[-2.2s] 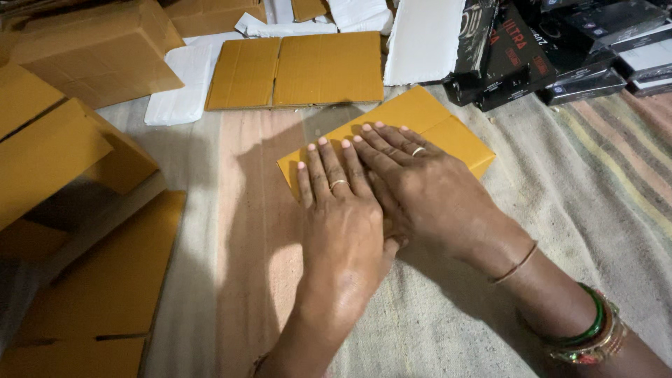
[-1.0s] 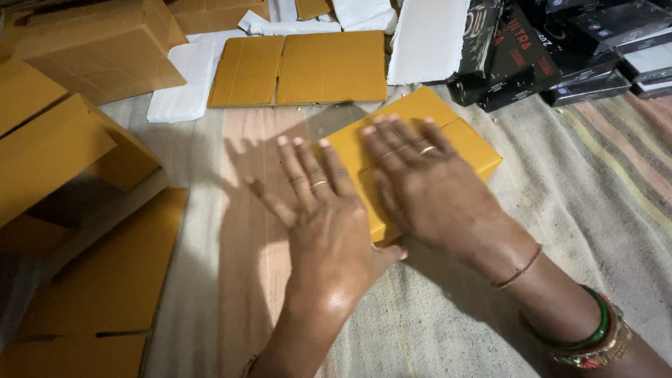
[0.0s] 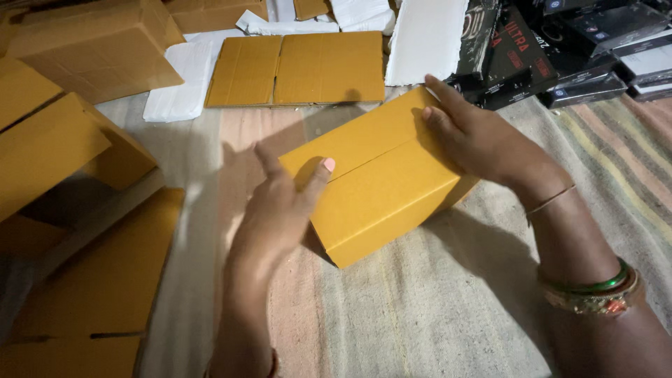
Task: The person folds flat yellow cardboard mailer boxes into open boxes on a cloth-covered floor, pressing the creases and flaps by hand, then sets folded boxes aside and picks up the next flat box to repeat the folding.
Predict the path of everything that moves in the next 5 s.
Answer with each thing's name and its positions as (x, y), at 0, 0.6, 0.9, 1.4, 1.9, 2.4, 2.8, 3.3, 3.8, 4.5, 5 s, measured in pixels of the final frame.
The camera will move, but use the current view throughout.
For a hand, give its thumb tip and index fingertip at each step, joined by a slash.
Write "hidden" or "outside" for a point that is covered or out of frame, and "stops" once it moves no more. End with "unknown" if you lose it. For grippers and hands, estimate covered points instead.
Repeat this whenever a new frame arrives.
yellow cardboard mailer box: (382, 173) (382, 156) (364, 124) (370, 117) (370, 149) (368, 150) (368, 150) (368, 152) (368, 153) (368, 152) (372, 161)
left hand: (328, 167)/(286, 159) (326, 176)/(312, 143) (325, 193)/(237, 100) (320, 179)/(305, 130) (351, 205)/(341, 185) (314, 166)/(332, 193) (313, 162)/(316, 201) (300, 167)/(307, 185) (315, 180)/(307, 183) (312, 176)/(276, 135) (316, 174)/(295, 146)
right hand: (429, 113)/(432, 82) (442, 109)/(430, 114) (449, 115)/(432, 100) (438, 144)/(422, 81) (471, 108)/(435, 132) (456, 117)/(437, 132) (444, 133)/(433, 114) (446, 127)/(439, 127) (442, 128)/(446, 128) (434, 143)/(422, 62) (421, 126)/(429, 100)

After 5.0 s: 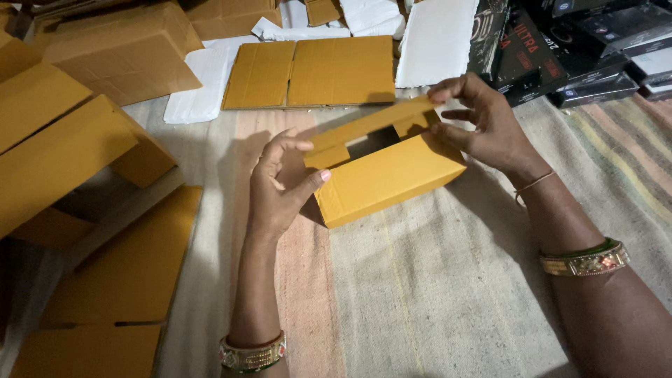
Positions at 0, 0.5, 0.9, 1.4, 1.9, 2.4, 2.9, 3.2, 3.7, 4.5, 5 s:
left hand: (328, 173)/(308, 147) (321, 167)/(316, 165) (339, 173)/(340, 158) (364, 171)/(326, 139) (343, 172)/(329, 147) (366, 171)/(335, 140) (343, 167)/(320, 135) (372, 175)/(358, 142) (361, 170)/(323, 139) (362, 174)/(346, 144) (343, 166)/(307, 137)
right hand: (431, 127)/(439, 102) (424, 119)/(427, 115) (381, 168)/(358, 140) (383, 149)/(387, 110) (404, 150)/(387, 107) (376, 160)/(370, 118) (410, 130)/(410, 96) (374, 190)/(363, 134) (403, 135)/(404, 100) (367, 175)/(356, 134) (405, 135)/(404, 105)

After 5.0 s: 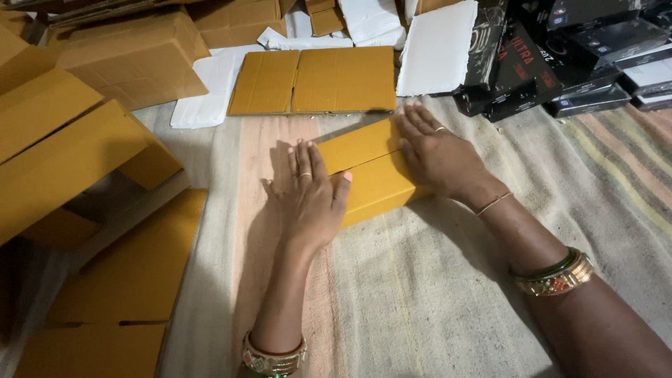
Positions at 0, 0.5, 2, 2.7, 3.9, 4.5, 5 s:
left hand: (344, 171)/(309, 143) (331, 173)/(319, 164) (336, 208)/(317, 162) (446, 183)/(422, 85) (401, 203)/(341, 122) (435, 193)/(395, 98) (443, 183)/(405, 85)
right hand: (405, 142)/(404, 113) (413, 130)/(438, 143) (426, 103)/(404, 106) (434, 97)/(421, 86) (423, 103)/(415, 97) stops

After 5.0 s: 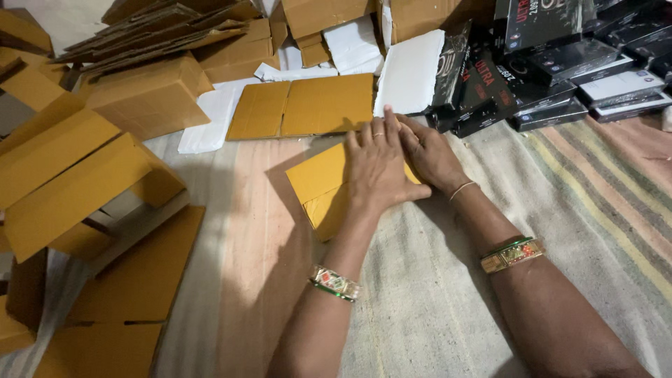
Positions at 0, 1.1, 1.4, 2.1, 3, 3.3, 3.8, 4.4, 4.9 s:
yellow cardboard mailer box: (357, 178) (369, 177) (370, 177) (371, 178) (369, 177) (371, 176) (370, 176) (371, 177) (363, 159)
left hand: (424, 195)/(383, 107) (335, 198)/(326, 187) (340, 196)/(334, 183) (338, 195)/(330, 184) (339, 194)/(331, 182) (339, 193)/(327, 180) (339, 193)/(331, 180) (337, 193)/(328, 179) (352, 198)/(322, 164)
right hand: (399, 126)/(395, 114) (406, 129)/(406, 109) (336, 195)/(319, 157) (407, 124)/(401, 108) (341, 174)/(319, 154) (387, 133)/(378, 117) (360, 155)/(350, 129) (375, 143)/(364, 118) (396, 124)/(389, 109)

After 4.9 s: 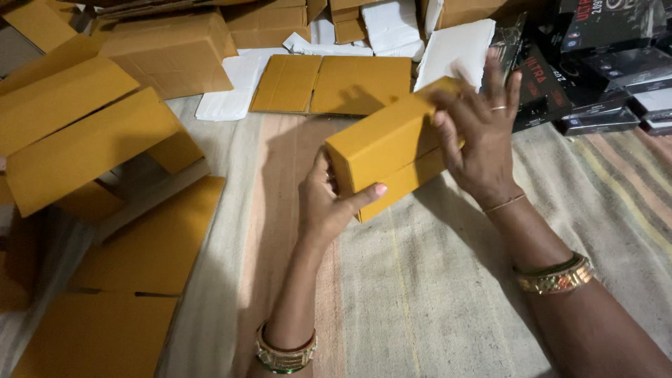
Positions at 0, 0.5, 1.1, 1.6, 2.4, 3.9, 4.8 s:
yellow cardboard mailer box: (398, 147) (405, 151) (405, 151) (402, 152) (413, 154) (433, 174) (429, 167)
left hand: (382, 187)/(352, 148) (385, 197)/(354, 157) (385, 201)/(356, 162) (377, 203)/(352, 158) (386, 202)/(356, 158) (365, 210)/(365, 166) (377, 200)/(364, 159)
right hand: (439, 114)/(432, 97) (373, 161)/(357, 142) (446, 103)/(433, 97) (356, 179)/(341, 154) (452, 104)/(438, 100) (385, 167)/(390, 173) (502, 90)/(460, 118)

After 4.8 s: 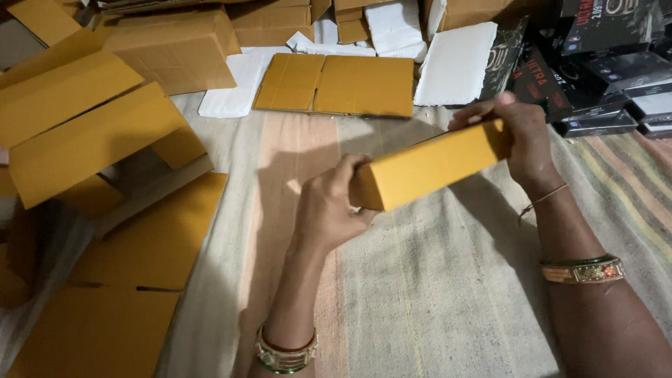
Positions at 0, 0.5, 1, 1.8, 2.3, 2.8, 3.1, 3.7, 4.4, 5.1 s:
yellow cardboard mailer box: (430, 167) (395, 167) (384, 162) (380, 169) (383, 167) (384, 166) (382, 166) (388, 165) stops
left hand: (378, 199)/(366, 158) (356, 184)/(350, 176) (411, 209)/(368, 124) (442, 197)/(417, 110) (382, 215)/(333, 133) (442, 203)/(405, 111) (447, 196)/(420, 108) (366, 164)/(323, 128) (346, 174)/(340, 172) (350, 174)/(337, 174)
right hand: (505, 92)/(462, 119) (463, 106)/(444, 90) (440, 110)/(429, 110) (433, 118)/(425, 110) (430, 115)/(427, 110) (432, 117)/(428, 112) (434, 117)/(429, 107) (433, 115)/(433, 108) (368, 170)/(366, 134) (410, 141)/(415, 107)

